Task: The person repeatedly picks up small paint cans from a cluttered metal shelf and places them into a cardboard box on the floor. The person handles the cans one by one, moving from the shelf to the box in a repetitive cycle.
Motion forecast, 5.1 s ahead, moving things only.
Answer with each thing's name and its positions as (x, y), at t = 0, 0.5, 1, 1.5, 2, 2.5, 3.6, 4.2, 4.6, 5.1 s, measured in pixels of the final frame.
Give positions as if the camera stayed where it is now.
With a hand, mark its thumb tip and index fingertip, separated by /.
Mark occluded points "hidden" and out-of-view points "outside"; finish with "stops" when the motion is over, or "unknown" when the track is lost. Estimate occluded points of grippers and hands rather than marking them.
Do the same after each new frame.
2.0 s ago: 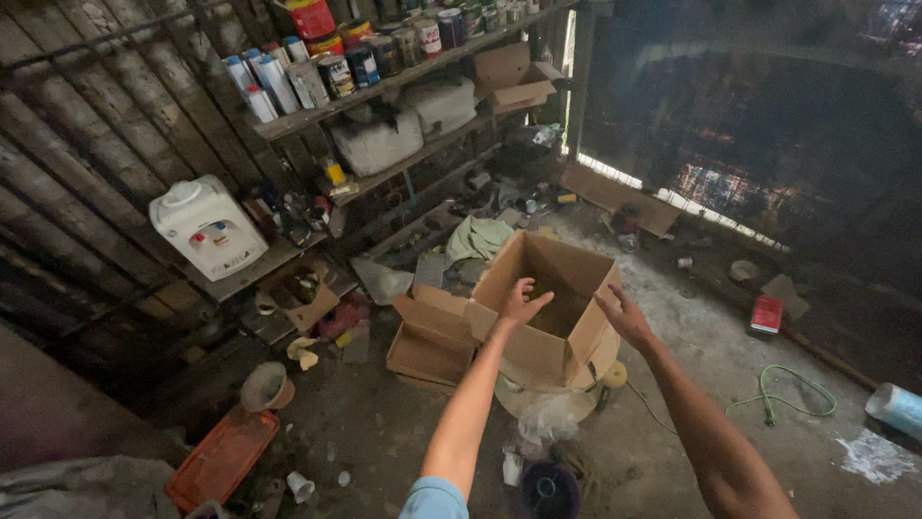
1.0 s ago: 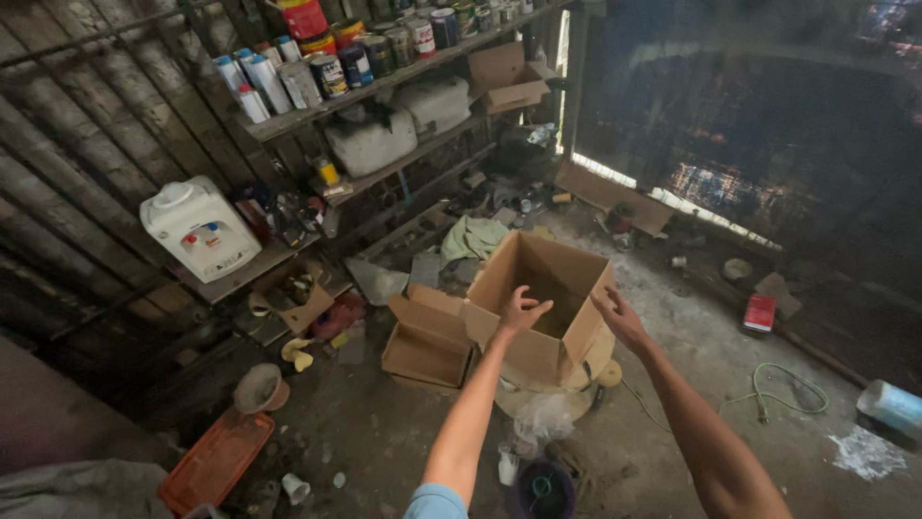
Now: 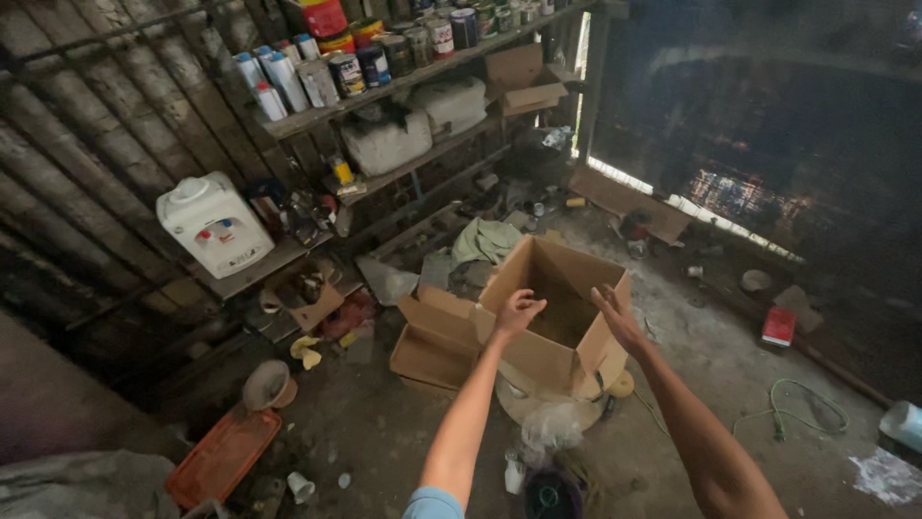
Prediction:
left hand: (546, 301)/(534, 289) (589, 284)/(570, 262) (695, 268)/(670, 243) (752, 202)/(718, 181) (723, 136)/(718, 129) (676, 82)/(653, 70) (634, 11)/(618, 4) outside (607, 3)/outside outside
right hand: (595, 292)/(604, 282) (634, 283)/(651, 271) (757, 286)/(771, 285) (835, 212)/(845, 206) (808, 119)/(815, 120) (723, 72)/(731, 74) (663, 2)/outside outside (615, 8)/outside outside

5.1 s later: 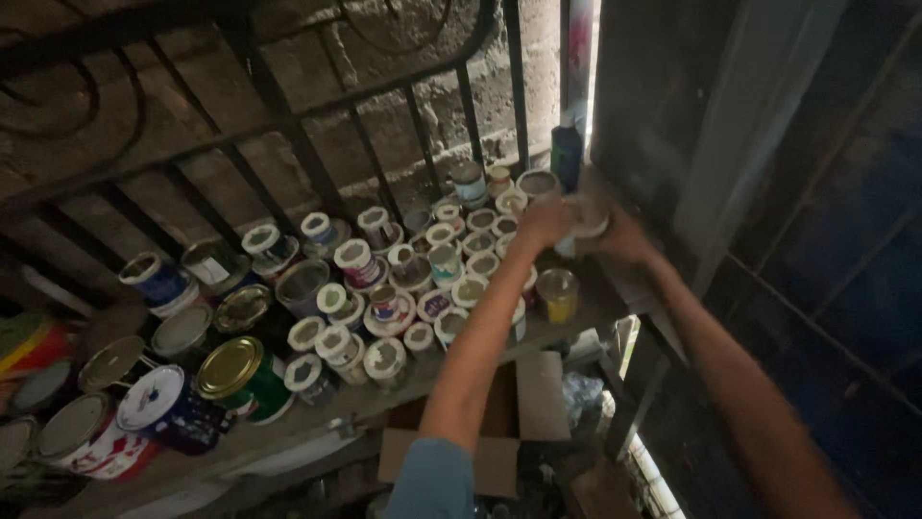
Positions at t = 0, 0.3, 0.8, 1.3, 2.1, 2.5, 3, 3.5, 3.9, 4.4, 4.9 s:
small dark-label paint can with cream lid: (583, 222) (599, 216) (477, 516) outside hidden hidden hidden hidden outside outside outside
left hand: (581, 215)/(559, 193) (583, 176)/(562, 175) (488, 287)/(473, 264) outside outside unknown
right hand: (578, 246)/(589, 194) (585, 223)/(617, 168) (540, 302)/(539, 281) outside/(349, 516) outside unknown

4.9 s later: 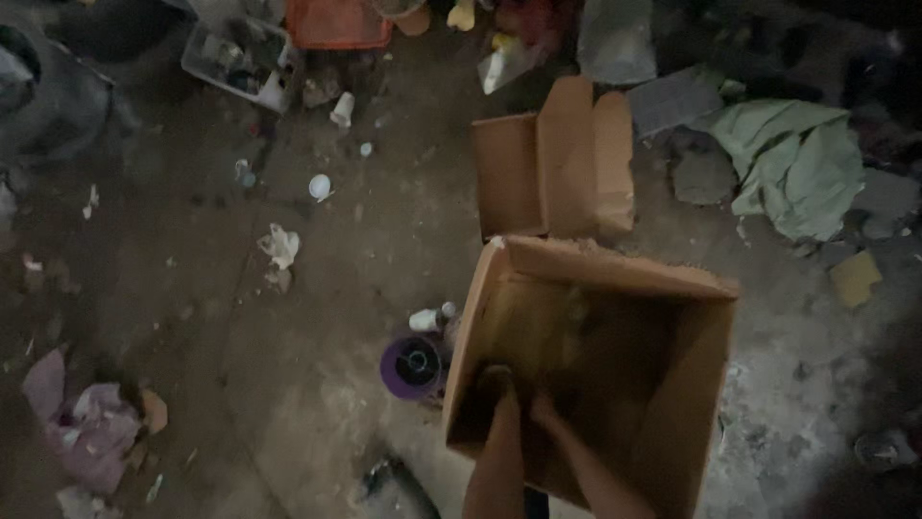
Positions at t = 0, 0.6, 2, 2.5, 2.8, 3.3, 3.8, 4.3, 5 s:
left hand: (522, 335)/(519, 337) (528, 312)/(524, 316) outside/(905, 407) unknown
right hand: (522, 371)/(519, 367) (537, 380)/(533, 377) outside unknown

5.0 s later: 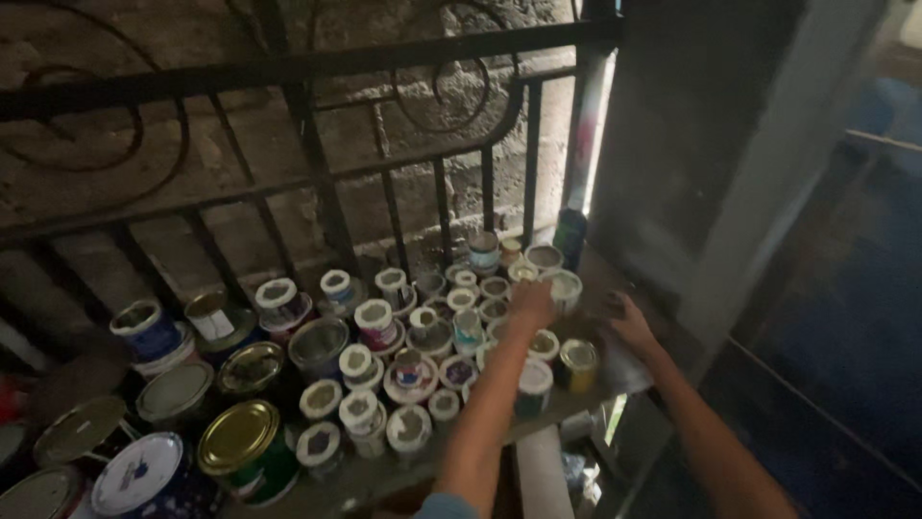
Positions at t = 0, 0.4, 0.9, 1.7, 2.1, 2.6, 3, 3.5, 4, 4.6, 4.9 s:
small cream paint can: (562, 290) (553, 278) (550, 242) (139, 471) outside hidden hidden hidden hidden hidden hidden
left hand: (555, 304)/(549, 286) (554, 291)/(537, 272) (541, 233)/(521, 239) (52, 464)/(75, 439) outside unknown
right hand: (592, 314)/(603, 283) (547, 292)/(562, 263) (565, 248)/(567, 226) (128, 443)/(114, 434) outside unknown

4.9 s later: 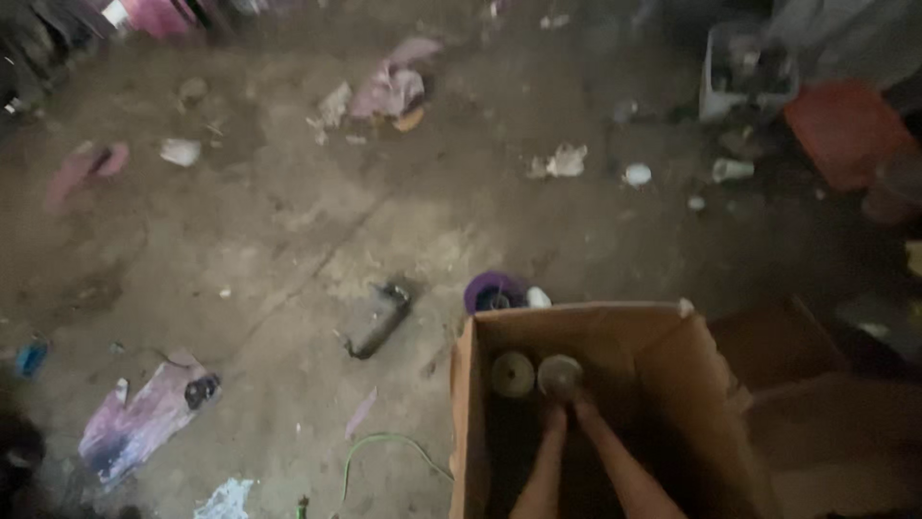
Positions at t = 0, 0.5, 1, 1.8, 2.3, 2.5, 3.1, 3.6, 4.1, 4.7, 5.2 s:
small cream paint can: (560, 379) (555, 363) (551, 360) (557, 360) (531, 393) (531, 393) hidden hidden hidden hidden hidden
left hand: (560, 376)/(561, 380) (537, 369)/(546, 365) (532, 360)/(542, 361) (529, 374)/(536, 375) (546, 372)/(541, 372) (570, 352)/(572, 360) outside unknown
right hand: (556, 379)/(558, 375) (546, 377)/(564, 345) (556, 373)/(558, 345) (546, 372)/(568, 339) (557, 379)/(567, 371) (560, 379)/(558, 365) outside unknown

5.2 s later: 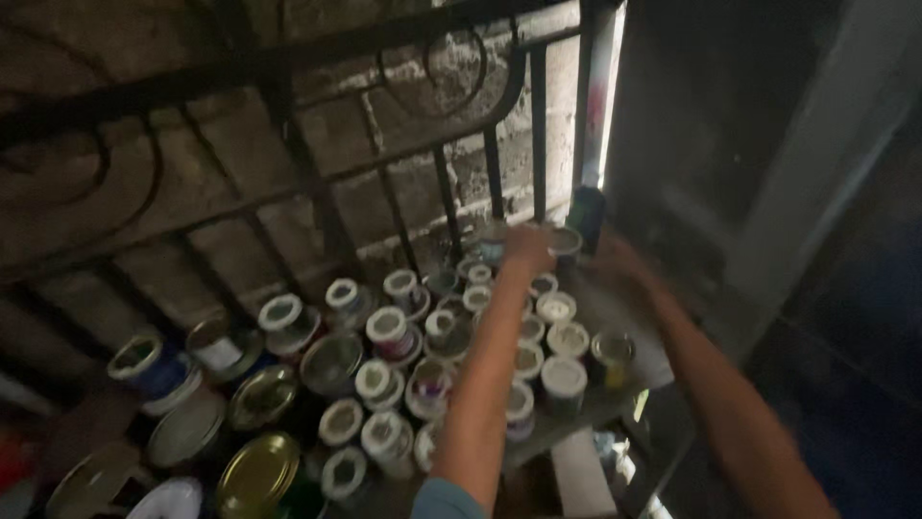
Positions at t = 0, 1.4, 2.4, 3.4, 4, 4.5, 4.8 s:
small white and blue paint can with grey lid: (563, 245) (598, 226) (333, 515) hidden hidden hidden hidden
left hand: (551, 258)/(546, 231) (595, 248)/(576, 202) (282, 417)/(296, 416) unknown
right hand: (581, 260)/(581, 232) (600, 224)/(587, 235) (353, 398)/(339, 405) unknown

